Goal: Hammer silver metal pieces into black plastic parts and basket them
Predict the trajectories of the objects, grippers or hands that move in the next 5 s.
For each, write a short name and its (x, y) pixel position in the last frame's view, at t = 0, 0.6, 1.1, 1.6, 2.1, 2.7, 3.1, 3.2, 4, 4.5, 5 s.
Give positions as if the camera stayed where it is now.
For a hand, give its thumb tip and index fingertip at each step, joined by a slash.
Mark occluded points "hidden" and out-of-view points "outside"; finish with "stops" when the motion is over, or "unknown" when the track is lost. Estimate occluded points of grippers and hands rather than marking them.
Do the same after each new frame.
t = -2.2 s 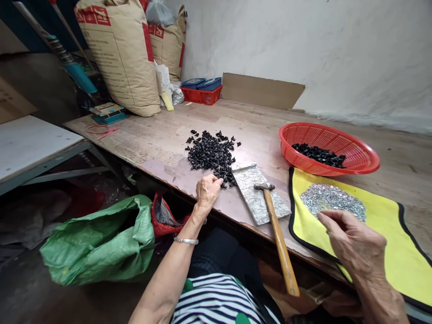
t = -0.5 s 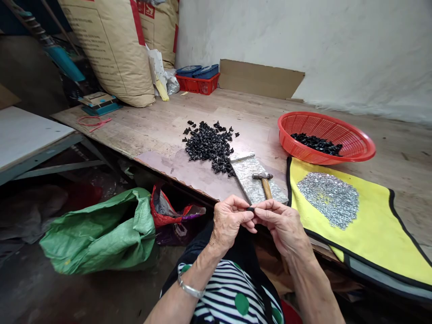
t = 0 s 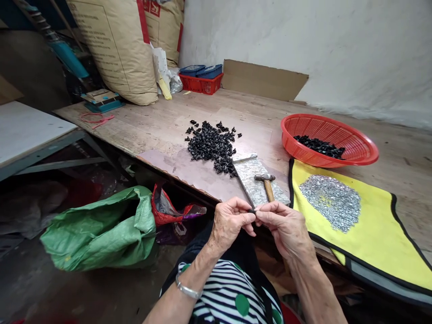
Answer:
wooden-handled hammer: (271, 196) (271, 196) (271, 196) (280, 207) (279, 205) (280, 206) (285, 205) (294, 203) (293, 205) (270, 206) (274, 209)
small black plastic part: (252, 212) (251, 208) (248, 193) (246, 187) stops
tiny silver metal piece: (254, 212) (254, 208) (250, 194) hidden hidden hidden hidden hidden hidden hidden hidden
left hand: (258, 216)/(252, 211) (258, 210)/(253, 208) (253, 194)/(246, 193) (250, 190)/(244, 187) (249, 190)/(243, 187) (249, 189)/(243, 187) (249, 192)/(244, 187) stops
right hand: (257, 214)/(262, 212) (256, 208)/(260, 209) (270, 214)/(279, 215) (277, 209)/(278, 218) (279, 213)/(276, 209) (281, 215)/(279, 204) (284, 216)/(283, 204) (288, 216)/(290, 202) (283, 217)/(289, 202) (274, 219)/(274, 208) unknown

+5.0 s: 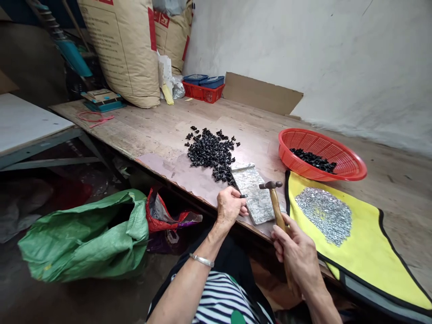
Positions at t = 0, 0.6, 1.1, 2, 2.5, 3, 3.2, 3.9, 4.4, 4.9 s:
small black plastic part: (244, 196) (254, 218) (252, 221) (254, 222) (274, 204) hidden hidden hidden hidden hidden
small black plastic part: hidden hidden hidden hidden hidden hidden (229, 174) (221, 186) (240, 201) (250, 208)
tiny silver metal piece: hidden hidden hidden hidden hidden hidden hidden hidden (318, 214) (261, 211)
left hand: (246, 202)/(240, 195) (254, 221)/(252, 217) (255, 222)/(249, 220) (254, 222)/(252, 227) (246, 227)/(243, 214) (227, 190)/(228, 187) (232, 183)/(234, 182) (226, 183)/(221, 180) (241, 196)/(236, 193) (249, 201)/(246, 208)

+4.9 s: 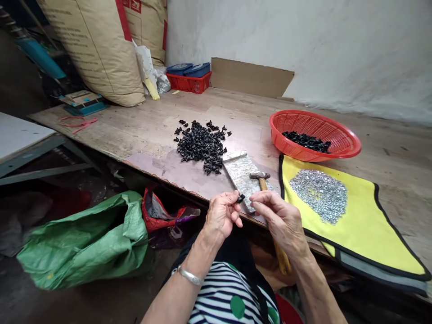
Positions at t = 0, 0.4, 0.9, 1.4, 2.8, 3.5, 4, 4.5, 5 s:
wooden-handled hammer: (264, 187) (264, 187) (264, 187) (264, 187) (264, 187) (264, 187) (274, 205) (269, 206) (270, 207)
small black plastic part: (241, 198) (242, 198) (242, 201) (244, 204) (244, 207) (239, 196) (237, 190) stops
tiny silver metal piece: (251, 200) (251, 200) (247, 204) (246, 204) (247, 207) (242, 197) hidden hidden hidden
left hand: (239, 190)/(237, 199) (243, 194)/(238, 198) (244, 202)/(237, 196) (246, 206)/(240, 199) (250, 209)/(242, 205) (244, 199)/(236, 196) (242, 193)/(234, 189) stops
right hand: (255, 202)/(254, 205) (255, 202)/(252, 203) (252, 201)/(251, 203) (249, 205)/(250, 206) (248, 207)/(252, 207) (264, 208)/(272, 210) (271, 209)/(271, 217) (269, 216)/(266, 212) (271, 217)/(269, 208)

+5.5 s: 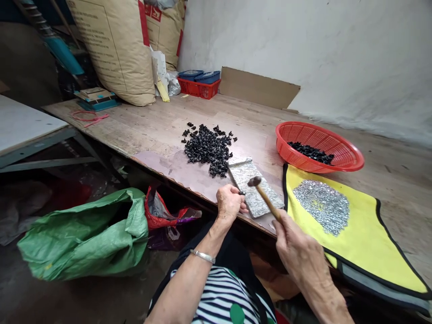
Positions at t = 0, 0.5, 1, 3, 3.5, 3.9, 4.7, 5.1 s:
wooden-handled hammer: (274, 211) (276, 213) (274, 211) (270, 197) stops
small black plastic part: (242, 193) (242, 192) (244, 205) hidden hidden hidden hidden hidden
small black plastic part: hidden hidden hidden hidden (223, 173) (235, 188) (255, 209) (254, 211)
tiny silver metal piece: hidden hidden hidden hidden hidden (325, 204) (257, 208) (256, 211)
left hand: (245, 199)/(240, 192) (246, 198)/(239, 192) (247, 209)/(241, 204) (224, 183)/(223, 182) (226, 175)/(224, 178) (240, 189)/(231, 189) (263, 213)/(255, 209) (261, 215)/(253, 210)

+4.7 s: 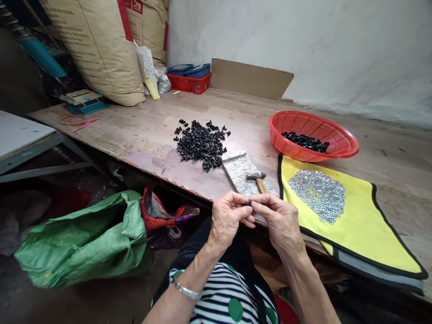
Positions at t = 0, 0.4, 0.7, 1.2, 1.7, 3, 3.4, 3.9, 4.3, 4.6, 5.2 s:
wooden-handled hammer: (262, 189) (262, 189) (262, 189) (262, 189) (266, 202) (265, 199) (274, 197) (254, 204) (261, 201) (270, 200) (258, 197)
small black plastic part: (247, 203) (246, 206) (247, 206) (248, 204) (239, 193) (234, 187) (235, 188) (234, 189) (234, 188) (234, 187) (232, 193)
tiny silver metal piece: (250, 202) (248, 206) (250, 206) (250, 204) (241, 193) hidden hidden hidden hidden hidden (234, 193)
left hand: (255, 207)/(248, 203) (253, 209)/(246, 204) (254, 209)/(247, 206) (254, 207)/(249, 206) (243, 194)/(237, 193) (237, 191)/(233, 189) (237, 192)/(233, 189) (237, 192)/(233, 190) (236, 192)/(233, 189) (237, 192)/(233, 188) (238, 195)/(228, 195)
right hand: (251, 203)/(252, 201) (249, 206)/(252, 205) (251, 206)/(253, 205) (251, 204)/(255, 207) (263, 205)/(269, 206) (262, 208)/(262, 207) (265, 206)/(266, 192) (260, 210)/(260, 201) (265, 208)/(264, 191) (265, 210)/(266, 191) (261, 201)/(258, 200)

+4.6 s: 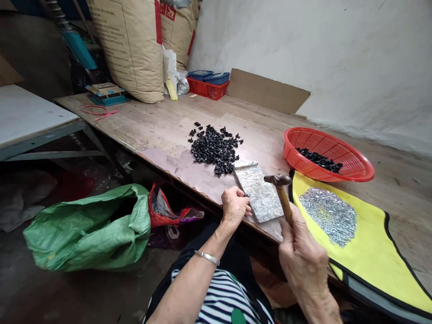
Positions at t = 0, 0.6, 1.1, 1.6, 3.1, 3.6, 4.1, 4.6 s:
wooden-handled hammer: (288, 213) (273, 209) (278, 202) stops
small black plastic part: (247, 195) (246, 201) (255, 214) hidden hidden hidden hidden hidden
small black plastic part: hidden hidden hidden hidden (260, 214) (258, 216) (258, 217) (249, 202)
tiny silver metal piece: hidden hidden hidden hidden (262, 213) (259, 216) (259, 217) (251, 203)
left hand: (249, 201)/(246, 196) (253, 203)/(242, 202) (257, 216)/(252, 212) (222, 185)/(223, 188) (265, 217)/(258, 216) (262, 219)/(258, 220) (260, 216)/(256, 217) (254, 201)/(246, 202)
right hand: (280, 223)/(282, 204) (274, 213)/(270, 212) (259, 208)/(260, 223) unknown

